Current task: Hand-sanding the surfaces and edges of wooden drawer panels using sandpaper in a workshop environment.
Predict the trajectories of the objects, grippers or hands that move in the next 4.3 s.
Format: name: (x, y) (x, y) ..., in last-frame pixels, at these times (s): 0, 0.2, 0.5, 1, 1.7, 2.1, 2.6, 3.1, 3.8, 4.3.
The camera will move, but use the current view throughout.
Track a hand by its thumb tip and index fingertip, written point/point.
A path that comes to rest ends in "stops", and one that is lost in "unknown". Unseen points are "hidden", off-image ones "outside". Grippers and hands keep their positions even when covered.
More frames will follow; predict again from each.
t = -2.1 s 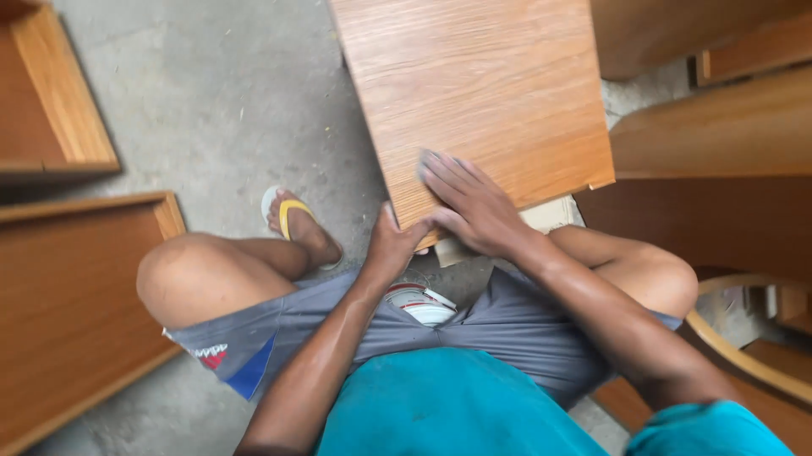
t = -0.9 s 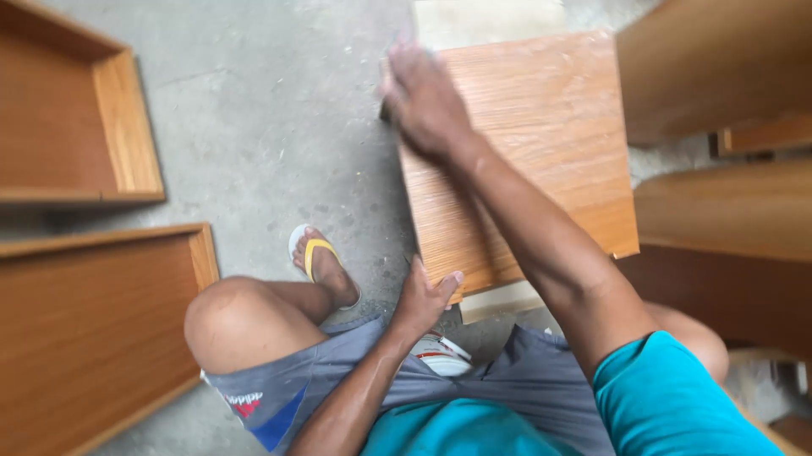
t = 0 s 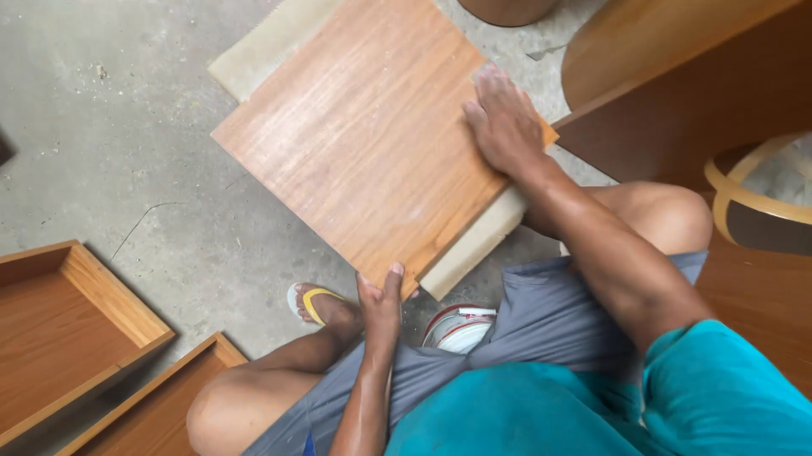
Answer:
square wood-grain panel: (384, 137) (387, 139) (388, 136) (376, 124) (370, 130) (370, 141) (374, 135) (370, 137) (374, 128) (373, 157)
folded gray sandpaper: (487, 76) (400, 193) (463, 122) (485, 61) (405, 197) (412, 203) (423, 204) (518, 115) (483, 48) (390, 253)
left hand: (392, 263)/(370, 256) (398, 261)/(373, 253) (402, 263)/(374, 252) (394, 261)/(374, 248) (386, 265)/(381, 252) (340, 210)/(322, 203) (343, 198)/(316, 207) (341, 202)/(327, 200) (343, 199)/(325, 209) (334, 206)/(322, 189)
right hand: (450, 130)/(466, 102) (393, 216)/(407, 176) (429, 157)/(457, 119) (451, 100)/(473, 65) (400, 249)/(407, 199) (405, 260)/(417, 210) (418, 227)/(432, 188) (466, 164)/(500, 130) (457, 93)/(477, 49) (404, 295)/(391, 251)

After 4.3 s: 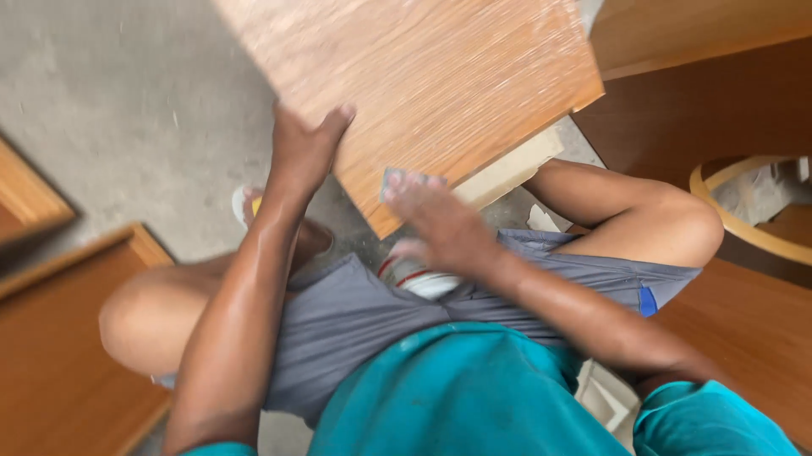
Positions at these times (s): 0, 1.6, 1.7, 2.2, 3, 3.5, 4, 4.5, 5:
square wood-grain panel: (412, 57) (441, 110) (446, 108) (449, 112) (446, 118) (441, 117) (426, 99) (429, 29) (431, 27)
folded gray sandpaper: (400, 186) (376, 231) (376, 233) (347, 172) (399, 218) (375, 230) (522, 112) (552, 113) (588, 101)
left hand: (347, 108)/(332, 81) (352, 107)/(335, 120) (353, 107)/(338, 112) (354, 115)/(339, 112) (343, 118)/(326, 126) (346, 117)/(336, 117) (355, 112)/(345, 93) (369, 108)/(356, 90) (379, 106)/(356, 92)
right hand: (406, 239)/(402, 184) (418, 257)/(371, 243) (415, 253)/(366, 238) (381, 206)/(335, 194) (426, 235)/(391, 236) (411, 227)/(381, 232) (517, 166)/(507, 127) (560, 138)/(557, 102) (587, 135)/(581, 93)

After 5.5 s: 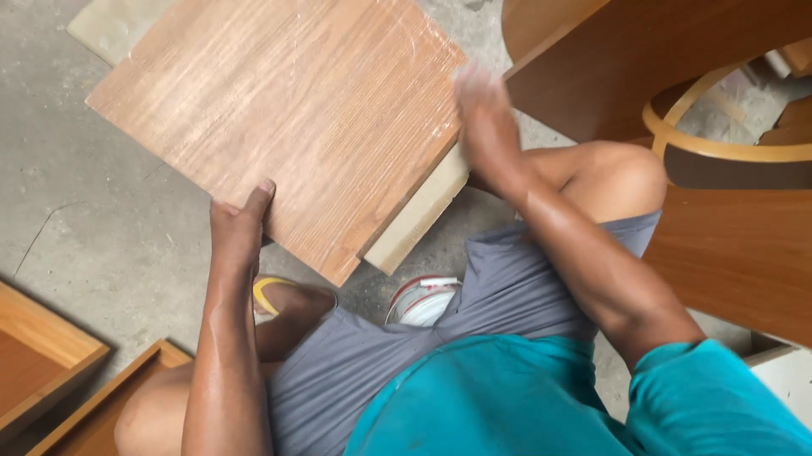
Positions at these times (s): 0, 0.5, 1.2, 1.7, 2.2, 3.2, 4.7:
square wood-grain panel: (298, 99) (297, 115) (291, 111) (272, 101) (269, 106) (277, 106) (293, 109)
folded gray sandpaper: (472, 81) (379, 208) (444, 124) (405, 12) (149, 149) (72, 119) outside
left hand: (273, 171)/(247, 177) (265, 175)/(238, 185) (261, 185)/(253, 172) (256, 176)/(241, 176) (256, 190)/(247, 197) (340, 256)/(331, 269) (336, 250)/(330, 242)
right hand: (468, 116)/(454, 88) (408, 231)/(384, 204) (461, 141)/(441, 116) (418, 38)/(397, 16) (183, 151)/(152, 152) (134, 129)/(77, 128) outside

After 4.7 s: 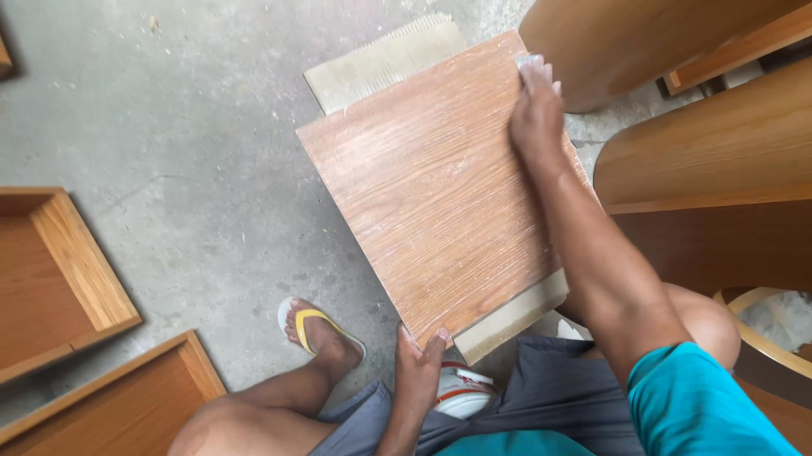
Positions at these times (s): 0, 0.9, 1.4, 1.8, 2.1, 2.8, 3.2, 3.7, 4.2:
square wood-grain panel: (450, 193) (457, 184) (449, 187) (464, 215) (467, 217) (453, 185) (452, 195) (479, 197) (492, 207)
folded gray sandpaper: (528, 65) (550, 171) (455, 299) (432, 319) (481, 216) (329, 137) (510, 37) (621, 114) (587, 173)
left hand: (443, 328)/(433, 316) (424, 338)/(418, 316) (375, 318)/(397, 321) (368, 324)/(428, 309) (388, 335)/(422, 315) (425, 342)/(426, 334) (426, 328)/(416, 343) (429, 326)/(371, 303) (418, 280)/(399, 280)
right hand: (514, 89)/(507, 77) (537, 213)/(528, 187) (488, 313)/(472, 297) (477, 332)/(448, 312) (494, 257)/(475, 234) (350, 172)/(322, 151) (512, 61)/(498, 39) (638, 110)/(637, 82) (593, 183)/(594, 165)

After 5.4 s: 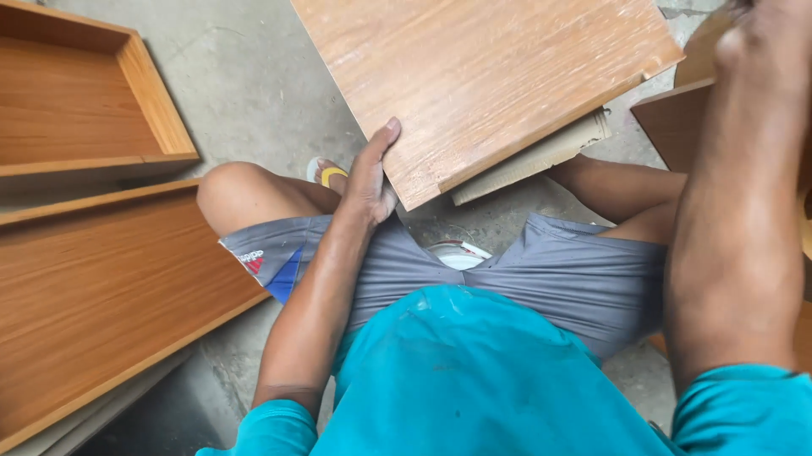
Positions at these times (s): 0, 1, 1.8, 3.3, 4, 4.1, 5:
square wood-grain panel: (476, 44) (487, 57) (474, 61) (468, 60) (476, 57) (477, 55) (472, 23)
folded gray sandpaper: hidden (487, 156) (486, 152) (497, 146) (476, 169) (476, 172) (572, 116)
left hand: (396, 124)/(402, 122) (433, 103)/(431, 100) (424, 100)/(426, 98) (426, 90)/(421, 89) (422, 92)/(419, 99) (420, 92)/(420, 100) (420, 113)/(427, 109)

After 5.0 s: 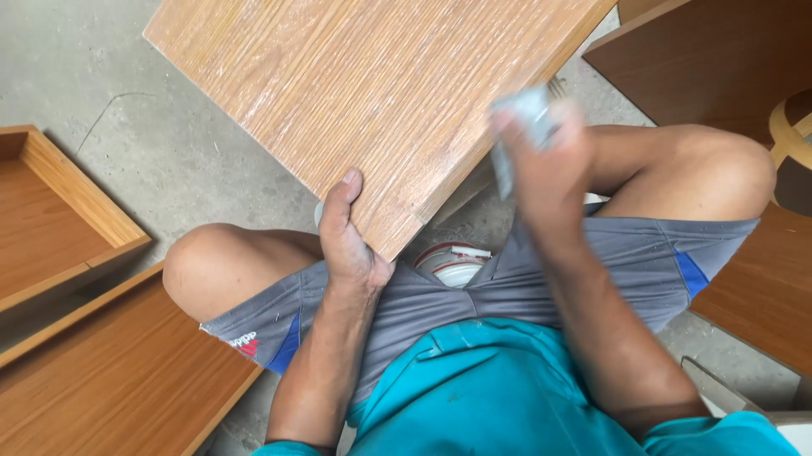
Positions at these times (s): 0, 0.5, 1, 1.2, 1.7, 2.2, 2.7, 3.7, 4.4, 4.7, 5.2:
square wood-grain panel: (378, 57) (373, 61) (367, 63) (364, 66) (380, 50) (344, 61) (346, 41) (343, 38) (354, 42) (350, 40) (342, 48)
folded gray sandpaper: (521, 130) (474, 175) (461, 196) (519, 116) (502, 139) (672, 55) (703, 8) (465, 153) (560, 69) (549, 69) (557, 76)
left hand: (352, 176)/(360, 159) (343, 169)/(343, 155) (342, 165)/(344, 150) (342, 173)/(346, 159) (317, 195)/(326, 171) (185, 261)/(230, 203) (356, 176)/(362, 193) (375, 146)/(377, 130) (372, 149)/(375, 130) (370, 150)/(374, 131) (372, 153)/(375, 137)
right hand: (486, 132)/(518, 146) (456, 164)/(483, 174) (450, 176)/(470, 189) (489, 125)/(508, 137) (507, 108)/(510, 125) (699, 9)/outside (679, 5)/outside (477, 172)/(459, 150) (552, 122)/(548, 87) (529, 130)/(524, 88) (540, 125)/(531, 86)

